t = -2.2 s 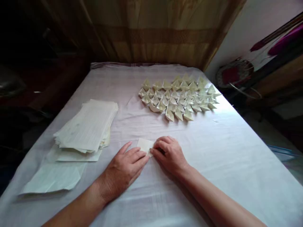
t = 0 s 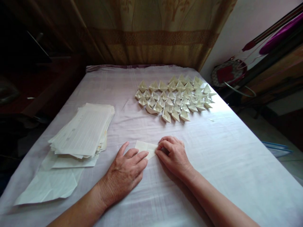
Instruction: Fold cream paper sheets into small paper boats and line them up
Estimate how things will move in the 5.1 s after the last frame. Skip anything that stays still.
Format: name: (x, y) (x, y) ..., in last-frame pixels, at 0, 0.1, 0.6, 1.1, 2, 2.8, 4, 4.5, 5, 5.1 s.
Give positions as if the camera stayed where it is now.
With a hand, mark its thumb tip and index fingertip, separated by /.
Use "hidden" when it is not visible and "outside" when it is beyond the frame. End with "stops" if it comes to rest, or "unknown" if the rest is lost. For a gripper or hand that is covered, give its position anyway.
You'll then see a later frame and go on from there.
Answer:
partly folded cream paper: (146, 149) (146, 149) (146, 153) (143, 159) (145, 158) (146, 154) (146, 153) stops
left hand: (144, 170)/(148, 164) (144, 169)/(147, 165) (142, 152)/(147, 150) (140, 147)/(139, 145) (140, 172)/(146, 164) (142, 161)/(141, 158) (142, 160)/(143, 160) (142, 160)/(144, 161) (142, 163)/(147, 158) (142, 163)/(146, 159)
right hand: (158, 149)/(158, 151) (157, 149)/(158, 151) (156, 151)/(156, 154) (149, 162)/(147, 159) (144, 170)/(145, 159) (151, 162)/(150, 166) (154, 162)/(150, 161) (152, 160)/(147, 159) (152, 161)/(144, 154) (152, 161)/(144, 155)

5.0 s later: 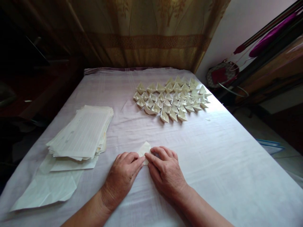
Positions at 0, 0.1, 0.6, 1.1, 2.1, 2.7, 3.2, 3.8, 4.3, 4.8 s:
partly folded cream paper: (144, 152) (144, 151) (144, 152) (142, 153) (146, 150) (146, 151) (139, 157) (139, 154) (151, 164) (148, 153)
left hand: (142, 163)/(147, 158) (142, 163)/(146, 159) (142, 163)/(145, 160) (137, 174)/(143, 162) (146, 165)/(144, 161) (145, 161)/(145, 163) (131, 164)/(137, 160) (133, 162)/(137, 158) (144, 158)/(150, 158) (144, 146)/(148, 146)
right hand: (151, 161)/(144, 154) (151, 161)/(144, 155) (149, 159)/(142, 156) (147, 159)/(143, 156) (150, 160)/(145, 154) (156, 162)/(147, 153) (146, 162)/(144, 163) (144, 163)/(144, 168) (158, 143)/(153, 138) (158, 146)/(156, 147)

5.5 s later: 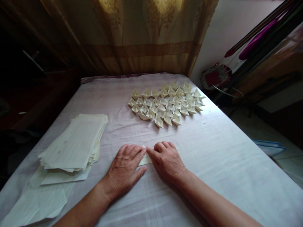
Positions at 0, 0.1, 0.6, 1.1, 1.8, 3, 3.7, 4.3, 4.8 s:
left hand: (146, 166)/(147, 150) (148, 166)/(147, 150) (147, 167)/(148, 151) (144, 166)/(146, 154) (139, 165)/(144, 153) (137, 156)/(134, 160) (133, 154)/(135, 153) (137, 157)/(135, 156) (130, 157)/(132, 158)
right hand: (150, 155)/(146, 151) (150, 156)/(147, 151) (160, 162)/(153, 158) (154, 160)/(152, 157) (153, 154)/(153, 157) (152, 151)/(153, 156) (153, 152)/(151, 154) (148, 153)/(151, 153) (154, 152)/(155, 153)

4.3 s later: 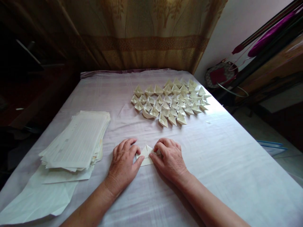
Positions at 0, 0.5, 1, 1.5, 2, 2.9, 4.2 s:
partly folded cream paper: (146, 156) (147, 156) (147, 155) (152, 156) (152, 157) (157, 149) (148, 158)
left hand: (141, 156)/(139, 155) (134, 156)/(136, 156) (133, 152)/(134, 153) (148, 155)/(148, 148) (148, 156)/(150, 152) (163, 153)/(155, 147) (138, 163)/(137, 165)
right hand: (152, 153)/(155, 152) (158, 151)/(159, 152) (158, 151)/(159, 152) (157, 151)/(159, 151) (157, 150)/(157, 147) (157, 156)/(153, 155) (158, 159)/(157, 161)

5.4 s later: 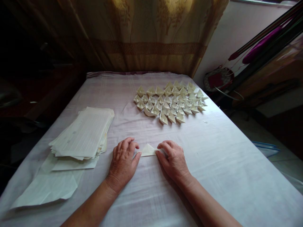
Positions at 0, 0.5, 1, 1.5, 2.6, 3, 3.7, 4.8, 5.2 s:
partly folded cream paper: (148, 151) (148, 150) (149, 151) (148, 150) (154, 150) (152, 149) (149, 149) (149, 150) (146, 151)
left hand: (137, 151)/(138, 149) (144, 152)/(142, 153) (136, 153)/(138, 153) (144, 151)/(144, 143) (150, 152)/(153, 154) (152, 159)/(155, 154) (151, 161)/(157, 156) (151, 159)/(156, 154) (126, 149)/(134, 144)
right hand: (158, 150)/(157, 149) (150, 151)/(155, 151) (161, 150)/(159, 151) (161, 150)/(160, 151) (159, 152)/(158, 153) (156, 153)/(155, 154) (159, 152)/(158, 148) (160, 155)/(156, 158) (154, 159)/(152, 155)

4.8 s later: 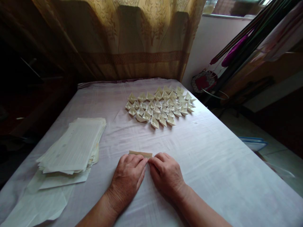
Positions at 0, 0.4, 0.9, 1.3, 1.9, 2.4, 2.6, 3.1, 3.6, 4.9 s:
partly folded cream paper: (142, 156) (139, 158) (137, 157) (137, 156) (136, 158) (136, 158) (136, 157) (138, 157) (137, 157) (132, 159)
left hand: (144, 166)/(149, 160) (119, 158)/(127, 152) (127, 159)/(127, 162) (126, 160)/(130, 161) (129, 164)/(131, 162) (129, 163)/(130, 166) (129, 160)/(129, 162) (129, 164)/(130, 167) (130, 159)/(130, 162) (125, 165)/(129, 163)
right hand: (153, 161)/(150, 164) (147, 165)/(146, 161) (140, 158)/(145, 155) (141, 157)/(145, 156) (141, 156)/(146, 155) (141, 155)/(146, 154) (142, 155)/(145, 155) (142, 155)/(145, 154) (142, 156)/(145, 155) (136, 166)/(132, 163)

